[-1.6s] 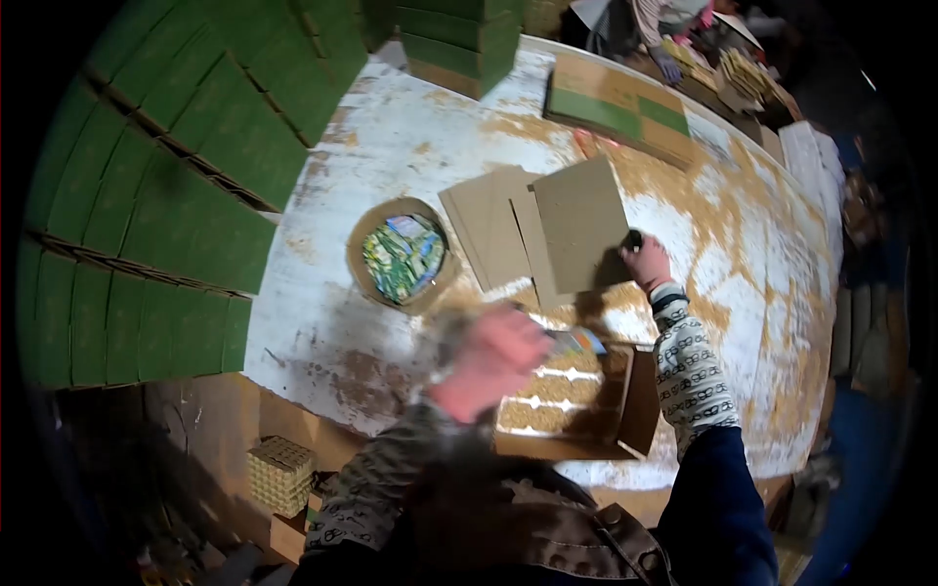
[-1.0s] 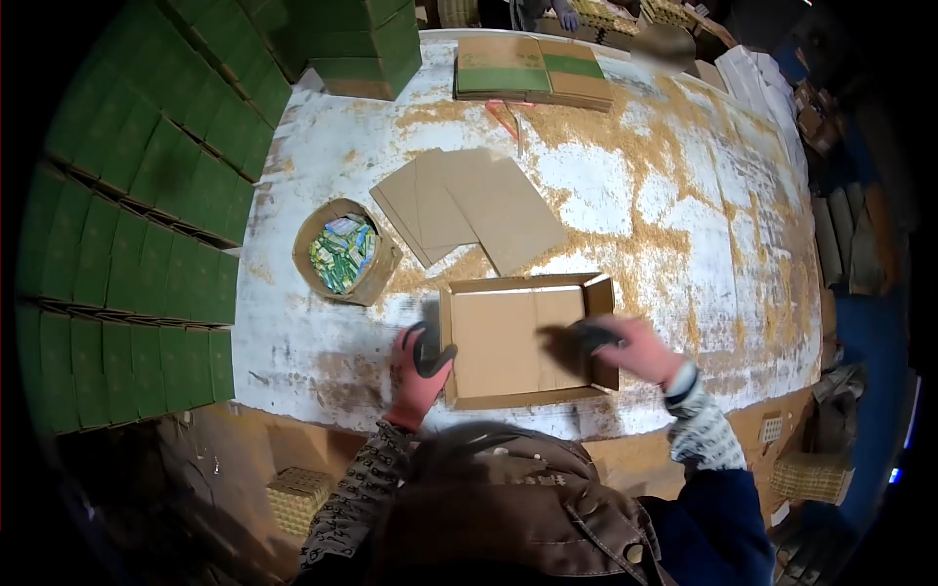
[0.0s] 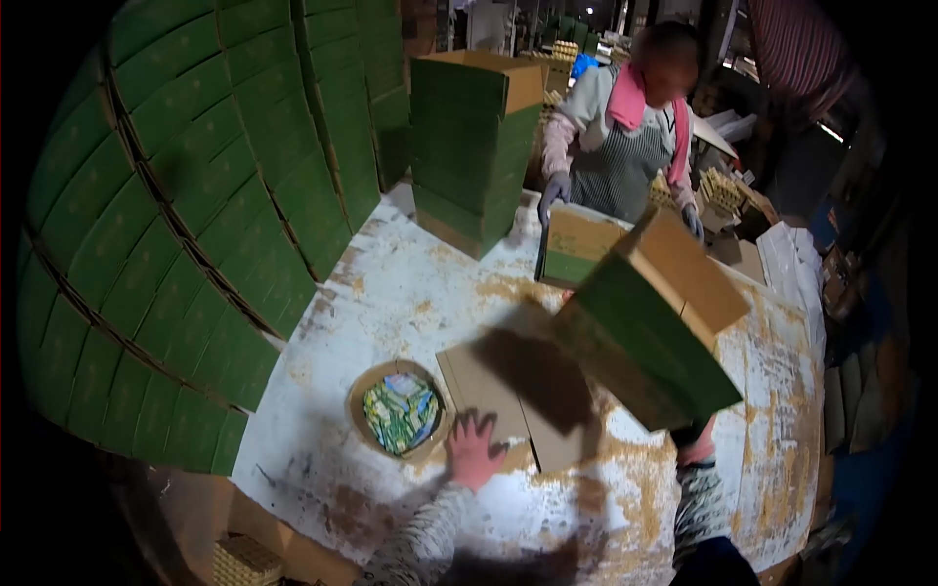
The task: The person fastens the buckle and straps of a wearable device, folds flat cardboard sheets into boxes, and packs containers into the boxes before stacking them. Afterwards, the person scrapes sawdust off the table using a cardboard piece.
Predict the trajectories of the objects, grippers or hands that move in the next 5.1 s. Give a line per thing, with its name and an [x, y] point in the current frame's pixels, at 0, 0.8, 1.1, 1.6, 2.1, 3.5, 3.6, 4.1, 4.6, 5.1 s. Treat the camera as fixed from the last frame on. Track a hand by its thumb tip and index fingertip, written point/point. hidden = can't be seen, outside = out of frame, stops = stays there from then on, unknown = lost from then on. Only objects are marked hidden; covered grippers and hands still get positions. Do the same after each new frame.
green and brown cardboard box: [649, 322] [465, 61] hidden hidden hidden hidden hidden hidden hidden hidden
bunch of plain cardboard sheets: [520, 393] [520, 393] [520, 393] [516, 398] [574, 463] [633, 418] [623, 435] [652, 515] outside [761, 563]
round cardboard container of packets: [400, 410] [400, 410] [400, 410] [400, 410] [400, 410] [303, 557] [298, 540] [354, 564] outside [615, 565]
left hand: [504, 448]/[489, 418] [508, 447]/[495, 420] [503, 457]/[485, 428] [500, 419]/[465, 395] [497, 468]/[471, 443] [294, 568]/[288, 559] [294, 563]/[288, 554] outside outside outside
right hand: [686, 400]/[687, 380] [522, 66]/[531, 88] [577, 204]/[573, 209] [561, 410]/[588, 388] [592, 470]/[592, 465] [632, 406]/[639, 408] [626, 444]/[631, 442] [669, 522]/[670, 518] outside [770, 573]/[773, 566]

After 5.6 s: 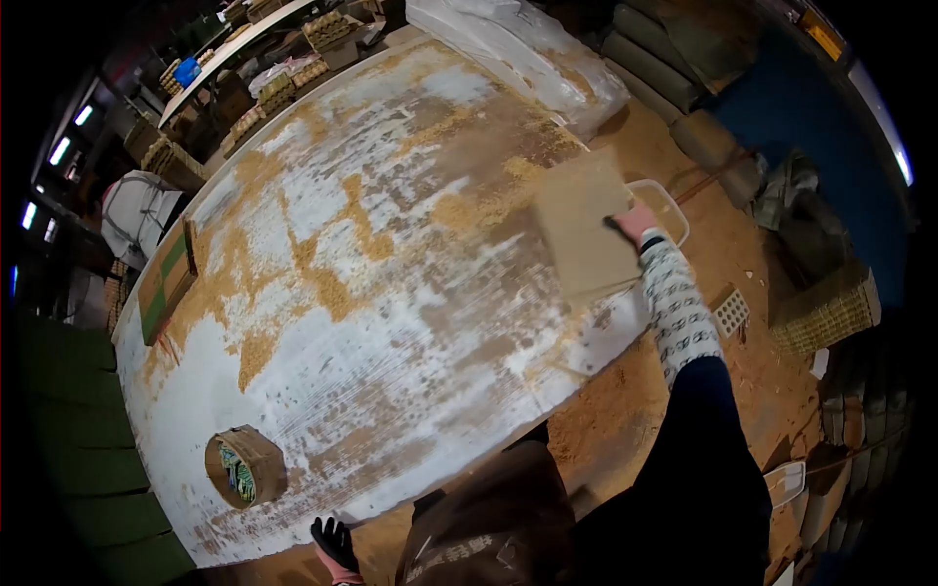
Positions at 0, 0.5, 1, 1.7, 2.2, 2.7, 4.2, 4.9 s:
bunch of plain cardboard sheets: [589, 226] [597, 312] [463, 288] [284, 248] [161, 386] [242, 258] [431, 112] [444, 254]
left hand: [312, 529]/[312, 517] [415, 442]/[415, 434] [447, 336]/[442, 327] [298, 259]/[289, 250] [162, 399]/[149, 398] [266, 247]/[261, 247] [441, 131]/[423, 126] [481, 289]/[455, 267]
right hand: [607, 218]/[626, 211] [633, 307]/[636, 292] [519, 278]/[525, 246] [465, 320]/[467, 279] [461, 314]/[466, 276] [467, 318]/[474, 282] [656, 254]/[673, 229] [656, 251]/[668, 229]

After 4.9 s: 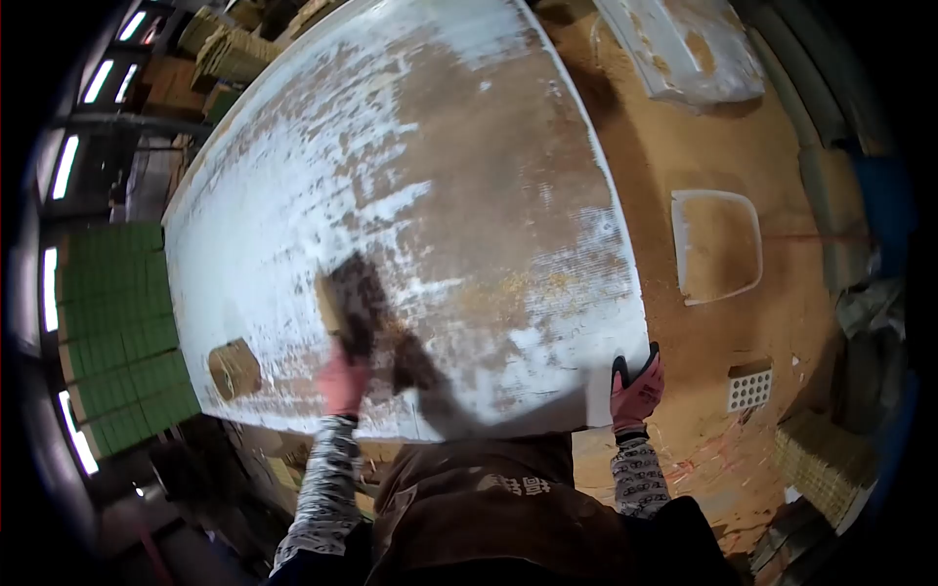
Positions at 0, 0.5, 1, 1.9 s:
bunch of plain cardboard sheets: [342, 308] [627, 375] [450, 336] [352, 344]
round cardboard container of packets: [233, 369] [233, 369] [229, 376] [348, 492]
left hand: [366, 351]/[346, 325] [508, 402]/[503, 351] [234, 396]/[229, 393] [366, 510]/[366, 508]
right hand: [619, 368]/[657, 350] [658, 399]/[679, 368] [469, 399]/[501, 378] [363, 360]/[352, 334]

